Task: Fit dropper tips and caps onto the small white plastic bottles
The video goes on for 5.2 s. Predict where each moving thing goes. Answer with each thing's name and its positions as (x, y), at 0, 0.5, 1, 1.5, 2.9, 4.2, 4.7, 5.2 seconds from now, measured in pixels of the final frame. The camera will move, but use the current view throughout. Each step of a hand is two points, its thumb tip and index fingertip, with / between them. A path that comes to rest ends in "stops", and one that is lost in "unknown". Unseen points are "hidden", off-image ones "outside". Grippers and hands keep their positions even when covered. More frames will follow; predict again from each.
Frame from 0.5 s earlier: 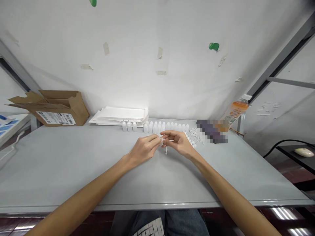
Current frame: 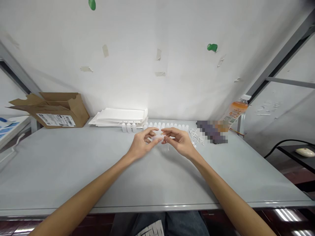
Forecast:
thin white tethered tip cover: (167, 145) (164, 138) (163, 141) (164, 138) (163, 140) (164, 141) (163, 141) (164, 137)
left hand: (161, 139)/(160, 131) (161, 139)/(160, 136) (161, 142)/(160, 140) (161, 137)/(161, 137) (161, 141)/(161, 140) (162, 144)/(162, 143) (160, 143)/(162, 143) (161, 141)/(161, 138)
right hand: (164, 137)/(160, 132) (163, 138)/(159, 137) (162, 140)/(159, 139) (163, 138)/(158, 135) (164, 139)/(160, 138) (164, 142)/(162, 142) (164, 141)/(161, 141) (166, 137)/(160, 137)

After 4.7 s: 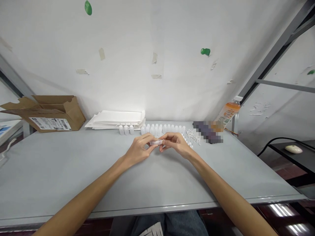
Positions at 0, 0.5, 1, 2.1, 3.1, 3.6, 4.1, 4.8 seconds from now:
small white plastic bottle: (154, 143) (154, 139) (155, 139) (155, 141) (155, 141) (151, 136) (149, 137) (150, 139)
thin white tethered tip cover: (160, 142) (161, 139) (162, 138) (162, 141) (161, 141) (158, 135) (156, 134) (156, 142)
white dropper tip cap: hidden hidden hidden hidden hidden (176, 143) (175, 143) (169, 145)
left hand: (157, 144)/(159, 144) (158, 142)/(159, 139) (159, 141)/(160, 136) (159, 142)/(161, 142) (156, 143)/(159, 139) (155, 138)/(158, 134) (152, 139)/(154, 136) (154, 135)/(153, 145)
right hand: (161, 142)/(158, 142) (163, 138)/(157, 139) (161, 139)/(158, 138) (162, 142)/(159, 143) (161, 140)/(159, 141) (180, 124)/(175, 126) (176, 141)/(175, 143) (170, 148)/(169, 148)

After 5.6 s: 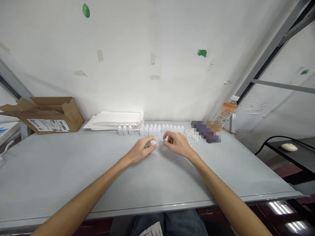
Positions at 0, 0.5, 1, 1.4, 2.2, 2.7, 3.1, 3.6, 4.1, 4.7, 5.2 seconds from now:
white dropper tip cap: (164, 141) (158, 141) (158, 143) stops
right hand: (166, 142)/(164, 141) (160, 143)/(158, 141) (159, 145)/(156, 144) (158, 142)/(158, 148) (157, 141)/(163, 152) (158, 144)/(159, 145) (158, 142)/(161, 149) (157, 144)/(158, 147) (157, 144)/(159, 147) (157, 145)/(159, 147) (156, 143)/(160, 149)

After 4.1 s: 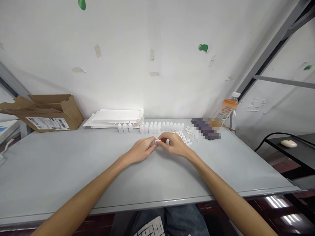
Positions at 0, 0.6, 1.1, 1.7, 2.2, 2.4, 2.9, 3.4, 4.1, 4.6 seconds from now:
small white plastic bottle: (153, 143) (152, 143) (153, 143) (153, 144) (153, 144) (153, 145) (152, 144) (154, 144) (148, 135) (145, 133)
white dropper tip cap: (157, 141) (157, 141) (157, 141) (157, 142) (157, 142) (157, 143) (157, 142) (158, 143) (152, 131) (148, 129)
left hand: (156, 145)/(154, 147) (158, 144)/(154, 148) (158, 145)/(156, 148) (158, 146)/(156, 149) (158, 146)/(156, 149) (158, 146)/(157, 149) (158, 146)/(157, 148) (157, 147)/(156, 150) (157, 134)/(153, 138) (154, 131)/(148, 136)

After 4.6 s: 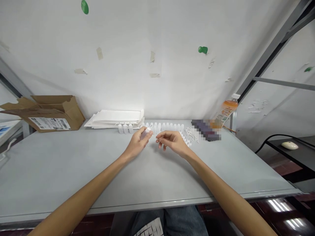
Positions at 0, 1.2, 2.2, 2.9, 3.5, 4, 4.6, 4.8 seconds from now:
small white plastic bottle: (145, 134) (149, 138) stops
white dropper tip cap: (148, 130) (154, 136) stops
left hand: (154, 132)/(148, 137) (156, 136)/(156, 140) stops
right hand: (158, 139)/(157, 139) (161, 133)/(161, 135) stops

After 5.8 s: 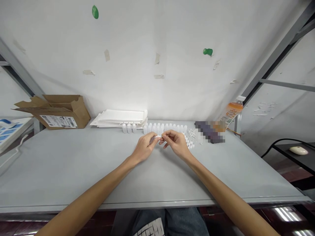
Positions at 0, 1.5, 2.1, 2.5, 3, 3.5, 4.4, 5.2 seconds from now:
small white plastic bottle: (153, 139) (121, 117) (115, 129) (119, 130) stops
thin white tethered tip cover: (160, 137) (125, 114) (116, 126) (120, 127) stops
white dropper tip cap: (158, 137) (123, 113) (115, 125) (118, 125) stops
small white plastic bottle: (162, 128) (162, 128) (162, 128) (162, 128) (162, 128) (162, 128) (162, 129) (161, 142)
left hand: (159, 137)/(158, 142) (127, 119)/(125, 117) (119, 130)/(118, 128) (122, 132)/(121, 130) (113, 128)/(104, 124) (151, 132)/(149, 133) (149, 139)/(150, 141) (162, 143)/(163, 141)
right hand: (162, 135)/(162, 138) (175, 124)/(173, 129) (175, 124)/(172, 129) (174, 125)/(172, 130) (180, 123)/(178, 126) (169, 133)/(167, 129) (166, 133)/(165, 132) (192, 124)/(190, 125)

